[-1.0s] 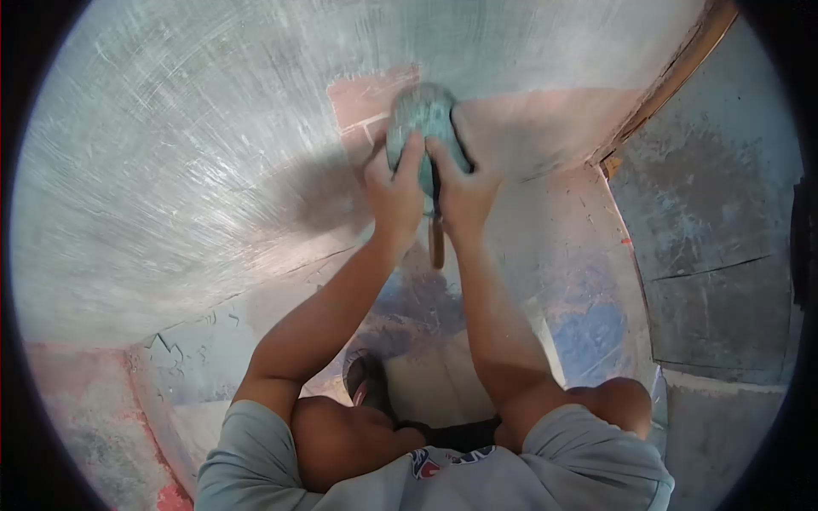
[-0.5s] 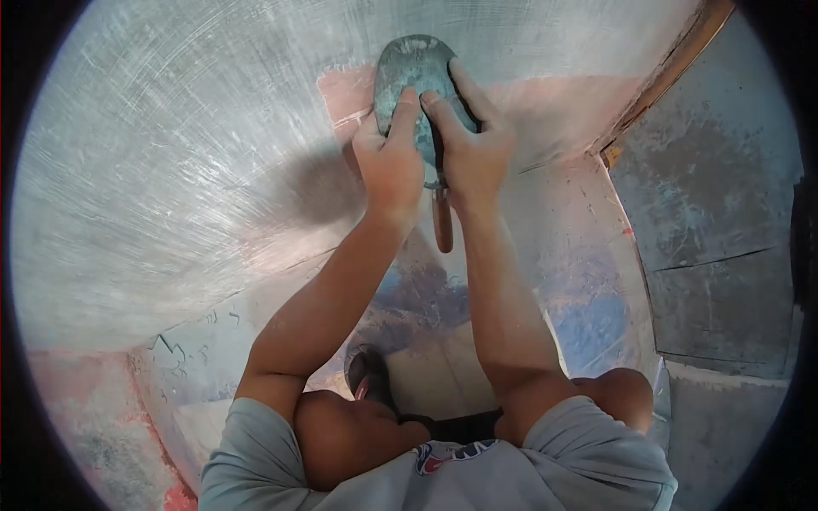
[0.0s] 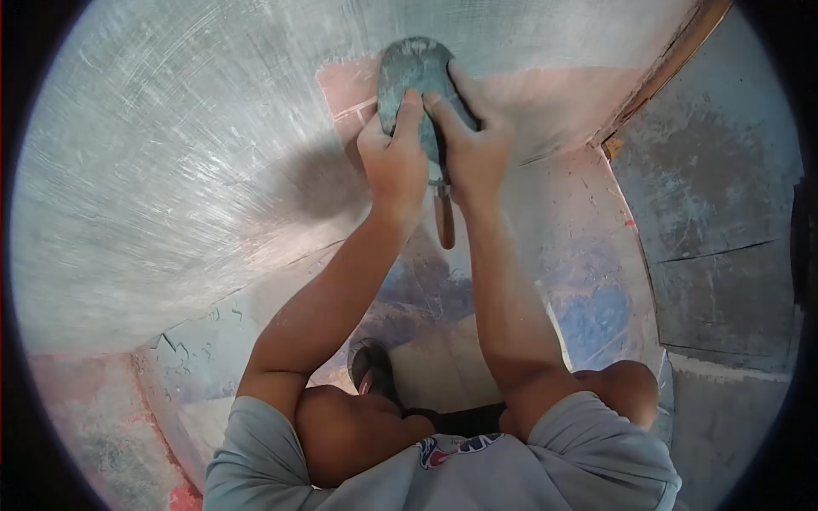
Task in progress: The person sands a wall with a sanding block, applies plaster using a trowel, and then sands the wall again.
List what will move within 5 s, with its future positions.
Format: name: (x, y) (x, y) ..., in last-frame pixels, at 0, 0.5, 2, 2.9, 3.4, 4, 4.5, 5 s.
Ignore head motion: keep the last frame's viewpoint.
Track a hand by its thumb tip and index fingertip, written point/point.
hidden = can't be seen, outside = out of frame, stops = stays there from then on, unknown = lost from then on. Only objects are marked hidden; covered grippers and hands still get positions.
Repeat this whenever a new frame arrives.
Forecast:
oval gray-green trowel with wooden handle: (418, 109) (422, 137) (428, 101) (423, 128) (424, 141) (415, 93) (431, 122) (433, 123)
left hand: (410, 101)/(419, 105) (406, 119)/(417, 120) (412, 95)/(422, 98) (408, 111)/(416, 109) (410, 115)/(415, 116) (398, 89)/(409, 88) (415, 98)/(417, 93) (419, 99)/(425, 96)
right hand: (432, 107)/(448, 80) (432, 127)/(450, 97) (436, 100)/(466, 77) (430, 122)/(458, 99) (430, 130)/(457, 108) (426, 99)/(453, 74) (433, 113)/(462, 90) (439, 112)/(470, 94)

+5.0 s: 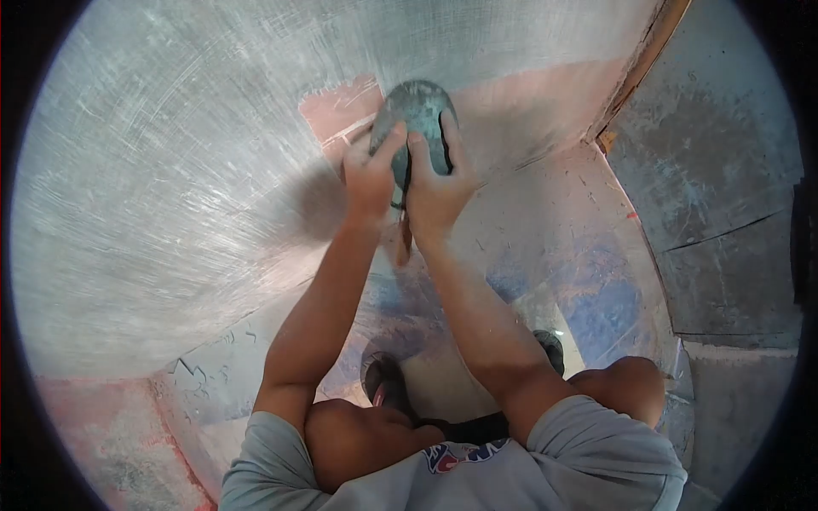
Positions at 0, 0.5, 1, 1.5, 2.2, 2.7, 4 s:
oval gray-green trowel with wooden handle: (413, 141) (403, 115) (416, 171) (408, 164) (409, 163) (411, 152) (404, 170)
left hand: (397, 120)/(404, 115) (389, 105)/(399, 99) (393, 156)/(404, 158) (385, 145)/(397, 143) unknown
right hand: (417, 130)/(446, 108) (411, 122)/(449, 94) (402, 221)/(450, 185) (390, 216)/(460, 169) (385, 210)/(458, 165) (390, 206)/(464, 155) (388, 216)/(457, 161)

